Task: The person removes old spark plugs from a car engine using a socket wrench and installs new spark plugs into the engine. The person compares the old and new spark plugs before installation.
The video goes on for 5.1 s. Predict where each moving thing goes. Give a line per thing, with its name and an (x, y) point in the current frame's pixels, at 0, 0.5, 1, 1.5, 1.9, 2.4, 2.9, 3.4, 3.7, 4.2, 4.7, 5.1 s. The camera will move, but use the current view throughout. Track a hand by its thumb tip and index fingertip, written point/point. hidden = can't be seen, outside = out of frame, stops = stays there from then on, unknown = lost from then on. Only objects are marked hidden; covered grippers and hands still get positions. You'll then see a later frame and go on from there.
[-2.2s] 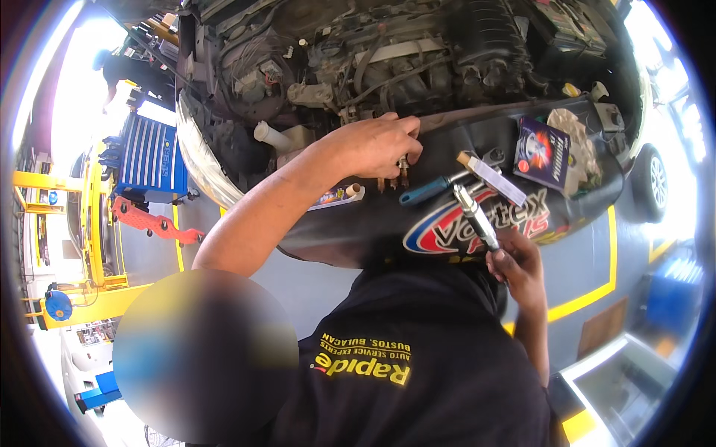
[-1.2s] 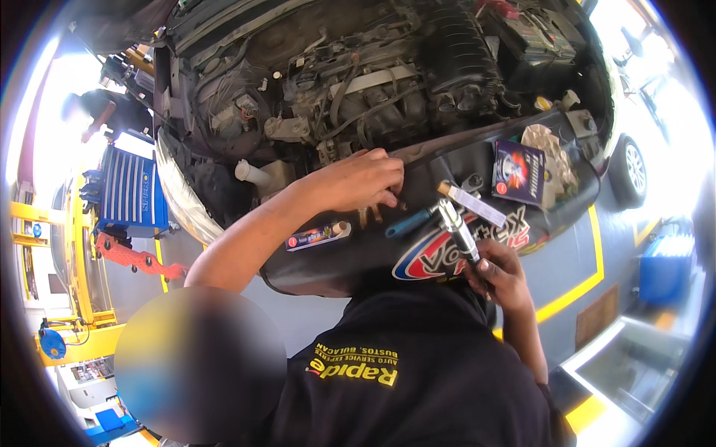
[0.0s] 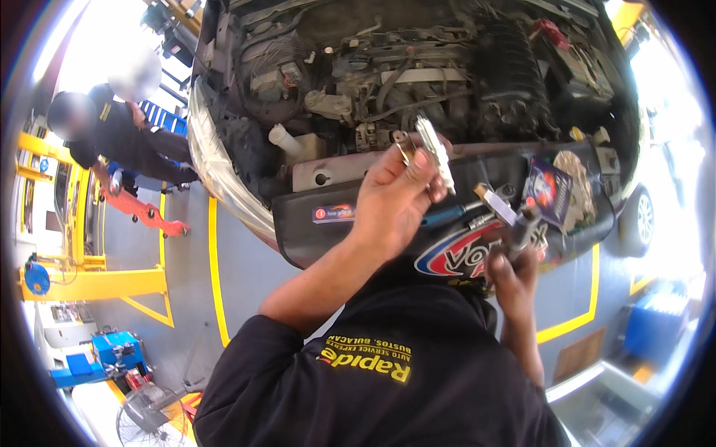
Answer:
old brown-stained spark plug: (404, 154) (430, 200) (423, 218) (379, 207) (434, 229) (434, 232) (437, 234) (439, 231) stops
new shiny spark plug: (434, 151) (470, 198) (450, 216) (483, 207) (454, 227) (454, 228) (457, 227) (459, 224) stops
chrome spark plug socket with extension bar: (519, 238) (519, 209) (499, 225) (520, 217) (504, 235) (508, 234) (510, 231) (512, 228) stops
left hand: (419, 148)/(437, 143) (450, 202)/(466, 184) (451, 251)/(449, 188) (387, 221)/(385, 183) (442, 249)/(436, 213) (439, 254)/(443, 217) (440, 257)/(449, 219) (444, 255)/(451, 216) (444, 253)/(453, 215) stops
right hand: (492, 258)/(484, 235) (468, 230)/(475, 214) (459, 249)/(455, 235) (484, 235)/(481, 222) (458, 254)/(461, 240) (462, 259)/(463, 244) (464, 259)/(464, 247) (466, 256)/(465, 243) stops

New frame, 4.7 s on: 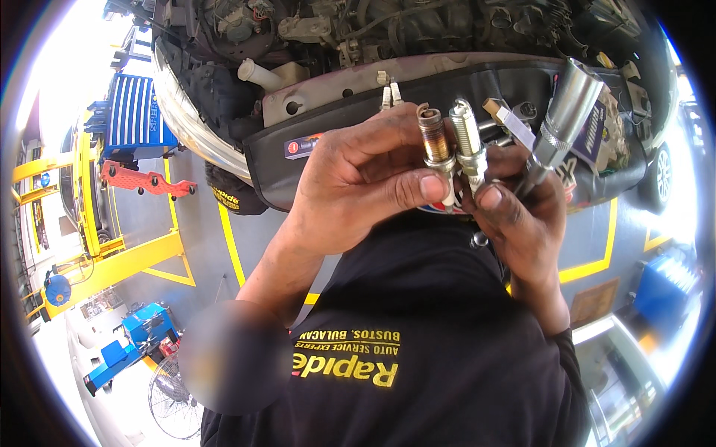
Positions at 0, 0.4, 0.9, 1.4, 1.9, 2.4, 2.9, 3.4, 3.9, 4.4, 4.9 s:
old brown-stained spark plug: (439, 154) (438, 153) (441, 155) (445, 154) (445, 153) (445, 154) (446, 155) (447, 154) (450, 154) (417, 106) (432, 119)
new shiny spark plug: (468, 145) (468, 145) (473, 147) (477, 146) (477, 146) (476, 145) (477, 146) (478, 144) (480, 144) (531, 128) (526, 124)
chrome spark plug socket with extension bar: (544, 157) (544, 156) (545, 158) (548, 158) (550, 158) (549, 157) (550, 157) (551, 156) (552, 154) (570, 147) (569, 142)
left hand: (444, 190)/(456, 132) (444, 189)/(457, 132) (448, 192)/(459, 134) (451, 191)/(465, 134) (453, 190)/(466, 135) (450, 191)/(463, 139) (449, 193)/(460, 138) (451, 192)/(462, 140) (456, 193)/(467, 138) (420, 125)/(411, 86) (444, 106)/(434, 82)

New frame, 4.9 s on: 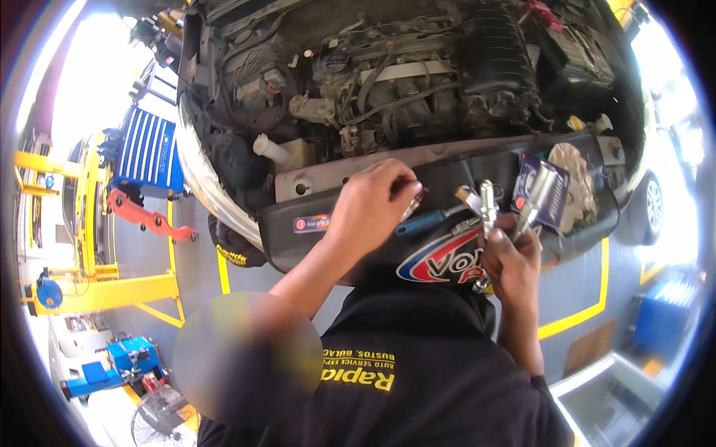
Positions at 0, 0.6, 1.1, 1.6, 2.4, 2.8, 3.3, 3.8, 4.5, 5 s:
old brown-stained spark plug: (413, 206) (399, 201) stops
new shiny spark plug: (488, 207) (358, 176) (372, 200) (380, 188) (414, 46) (422, 12) hidden hidden hidden hidden
chrome spark plug socket with extension bar: (526, 217) (470, 211) (483, 228) (475, 227) (476, 71) (460, 4) (439, 9) (432, 15) (431, 12) (429, 9)
left hand: (421, 197)/(414, 176) (378, 196)/(384, 165) (390, 226)/(401, 202) (406, 215)/(423, 190) (413, 41)/(448, 59) (421, 11)/(427, 3) (429, 30)/(432, 20) (437, 29)/(433, 21) stops
right hand: (493, 231)/(491, 228) (482, 233)/(491, 207) (489, 253)/(495, 225) (478, 249)/(479, 226) (487, 86)/(489, 71) (471, 6)/(470, 1) outside/(438, 0) (437, 10)/(433, 6) (426, 7)/(434, 3) outside

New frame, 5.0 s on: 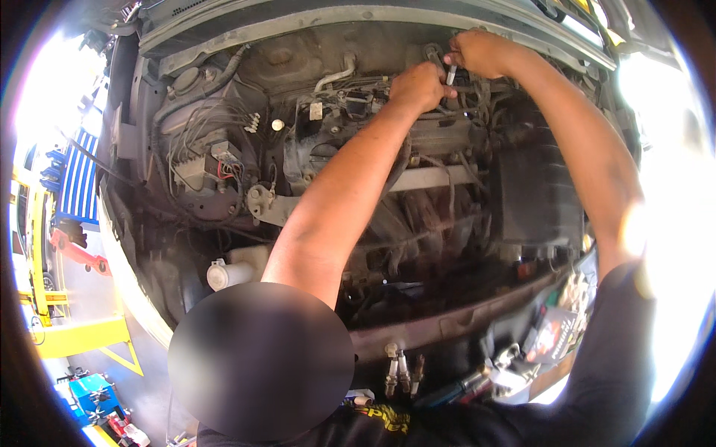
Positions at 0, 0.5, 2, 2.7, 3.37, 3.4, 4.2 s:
left hand: (454, 97)/(444, 87) (455, 88)/(447, 82) (456, 88)/(445, 81) (459, 87)/(446, 84) (453, 88)/(438, 80) (453, 88)/(438, 81) (455, 81)/(440, 73)
right hand: (450, 60)/(463, 55) (439, 56)/(458, 53) (446, 62)/(456, 57) (450, 62)/(461, 61) (451, 66)/(454, 59) (451, 65)/(455, 60) (459, 74)/(466, 67)

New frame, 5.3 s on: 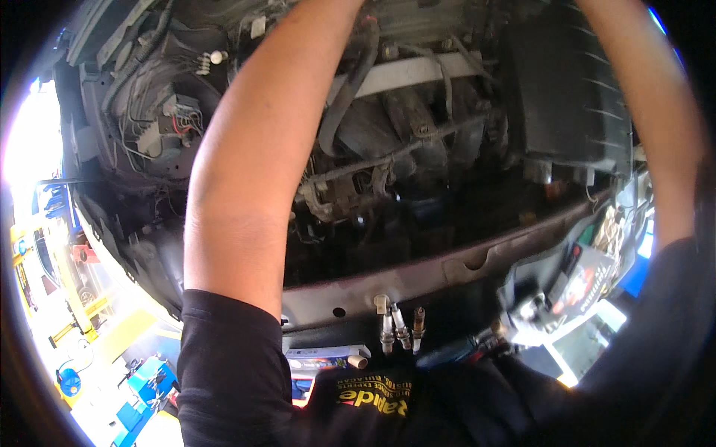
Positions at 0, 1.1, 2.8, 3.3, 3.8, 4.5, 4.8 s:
left hand: outside outside outside outside outside (350, 412)/(341, 384) (375, 405)/(369, 380)

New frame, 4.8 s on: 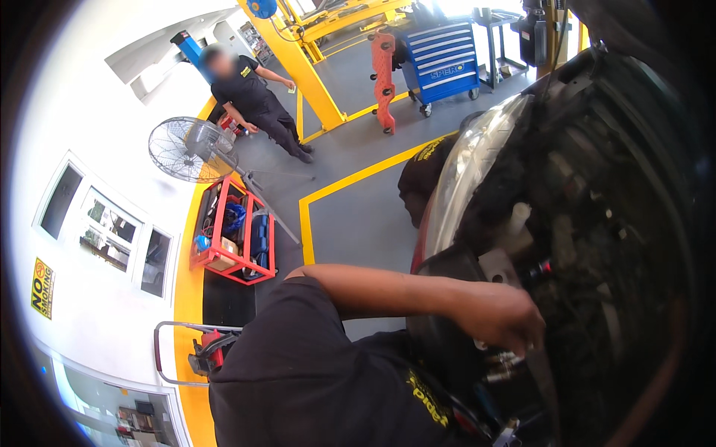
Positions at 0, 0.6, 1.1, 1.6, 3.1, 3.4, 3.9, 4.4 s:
ratchet wrench with blue handle: (499, 417) (499, 417) (499, 417) (494, 421) (660, 278) (667, 282) (667, 273) hidden
left hand: (513, 358)/(531, 348) (519, 362)/(537, 353) (508, 399)/(521, 391) (490, 414)/(497, 405) (660, 281)/(673, 268) (667, 291)/(679, 288) (669, 291)/(678, 290) (670, 289)/(672, 280)

